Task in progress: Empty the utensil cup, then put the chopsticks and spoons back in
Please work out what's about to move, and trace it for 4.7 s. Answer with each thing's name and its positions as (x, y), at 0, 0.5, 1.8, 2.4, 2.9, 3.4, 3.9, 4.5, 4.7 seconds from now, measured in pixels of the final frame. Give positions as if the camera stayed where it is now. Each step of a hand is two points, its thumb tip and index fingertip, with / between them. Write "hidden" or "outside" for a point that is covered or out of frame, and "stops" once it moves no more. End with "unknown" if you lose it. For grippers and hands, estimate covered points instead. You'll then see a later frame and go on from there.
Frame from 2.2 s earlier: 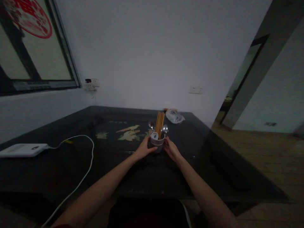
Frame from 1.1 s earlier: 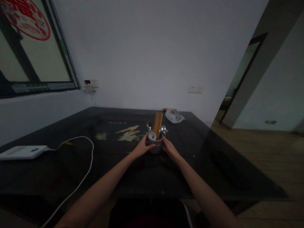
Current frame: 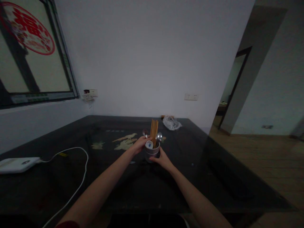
large bunch of chopsticks with metal spoon: (153, 132) (153, 132) (154, 131) (154, 131) (152, 129) (141, 120) (126, 134) (113, 146) (113, 146)
left hand: (153, 138)/(153, 139) (154, 138)/(153, 139) (153, 137)/(153, 138) (155, 139)/(153, 139) (153, 134)/(152, 136) (144, 121)/(146, 122) unknown

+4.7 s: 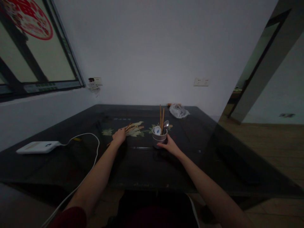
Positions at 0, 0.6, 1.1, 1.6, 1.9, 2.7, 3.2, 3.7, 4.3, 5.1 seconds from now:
large bunch of chopsticks with metal spoon: (122, 133) (123, 133) (125, 137) (125, 136) (125, 136) (127, 134) (128, 133) (129, 134) (128, 134) (125, 136)
left hand: (127, 134)/(126, 130) (131, 134)/(127, 131) (128, 137)/(127, 132) (132, 141)/(129, 131) (130, 138)/(127, 132) (129, 137)/(126, 136) (131, 134)/(127, 133) (133, 133)/(128, 133) (131, 134)/(128, 135) (149, 134)/(150, 129)

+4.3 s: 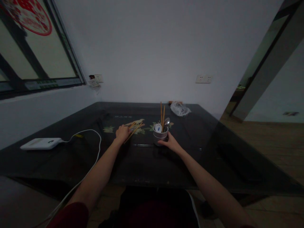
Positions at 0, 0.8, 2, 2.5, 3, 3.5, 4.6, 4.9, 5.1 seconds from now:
utensil cup: (161, 136) (161, 136) (161, 136) (161, 136) (161, 134) (123, 117) (115, 126) stops
small bunch of chopsticks with metal spoon: (162, 118) (162, 118) (162, 119) (164, 116) (174, 105) (179, 120) (165, 132) stops
white ceramic spoon: (158, 129) (158, 129) (158, 129) (159, 126) (164, 115) (173, 122) (158, 133) stops
left hand: (132, 131)/(129, 132) (150, 131)/(151, 127) (161, 142)/(159, 129) (161, 143)/(159, 130) (161, 143)/(159, 130) (126, 123)/(121, 116) (119, 130)/(111, 123) (116, 124)/(112, 117) (131, 133)/(133, 126)
right hand: (158, 142)/(161, 131) (160, 142)/(161, 129) (157, 127)/(155, 124) (158, 122)/(156, 121) (168, 105)/(168, 105) (176, 115)/(176, 116) (162, 127)/(163, 127) stops

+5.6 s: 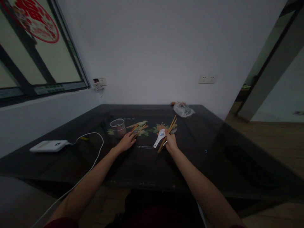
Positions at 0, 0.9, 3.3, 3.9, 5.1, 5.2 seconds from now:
large bunch of chopsticks with metal spoon: (134, 134) (137, 134) (133, 142) (133, 141) (136, 139) (136, 139)
small bunch of chopsticks with metal spoon: (167, 134) (166, 135) hidden (141, 132) (139, 131) (138, 131)
white ceramic spoon: (160, 137) (159, 138) hidden (133, 135) stops
left hand: (136, 139)/(138, 133) (138, 141)/(141, 136) (130, 139)/(130, 137) (140, 136)/(141, 139) stops

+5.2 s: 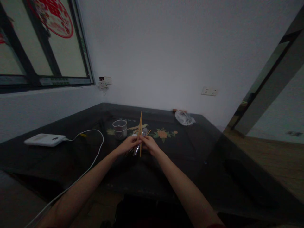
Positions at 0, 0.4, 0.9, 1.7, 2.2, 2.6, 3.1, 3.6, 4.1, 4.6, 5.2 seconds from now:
small bunch of chopsticks with metal spoon: (141, 134) (144, 136) (145, 137) (147, 139) (146, 141) stops
left hand: (143, 142)/(142, 143) (143, 144)/(142, 145) (144, 145)/(141, 147) (143, 146)/(142, 146) (142, 146)/(143, 143) (141, 146)/(141, 142) (140, 146)/(140, 143) (141, 147)/(141, 146) (140, 147)/(140, 145) (142, 144)/(139, 144) (134, 139)/(135, 137)
right hand: (139, 135)/(139, 139) (142, 141)/(143, 143) (143, 143)/(144, 143) (145, 145)/(145, 146) (145, 145)/(144, 146) (145, 146)/(144, 145) (149, 146)/(147, 142) (148, 146)/(146, 143) (147, 147)/(146, 142) (147, 146)/(147, 141) (149, 145)/(148, 141)

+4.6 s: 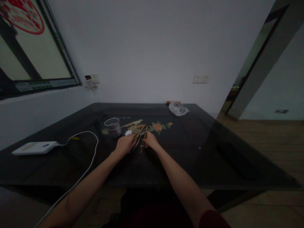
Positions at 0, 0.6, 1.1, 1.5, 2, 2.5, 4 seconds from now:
left hand: (137, 139)/(135, 139) (129, 136)/(130, 134) (125, 137)/(123, 139) (125, 137)/(122, 139) (127, 135)/(126, 136) (125, 137)/(123, 138) (126, 136)/(122, 139)

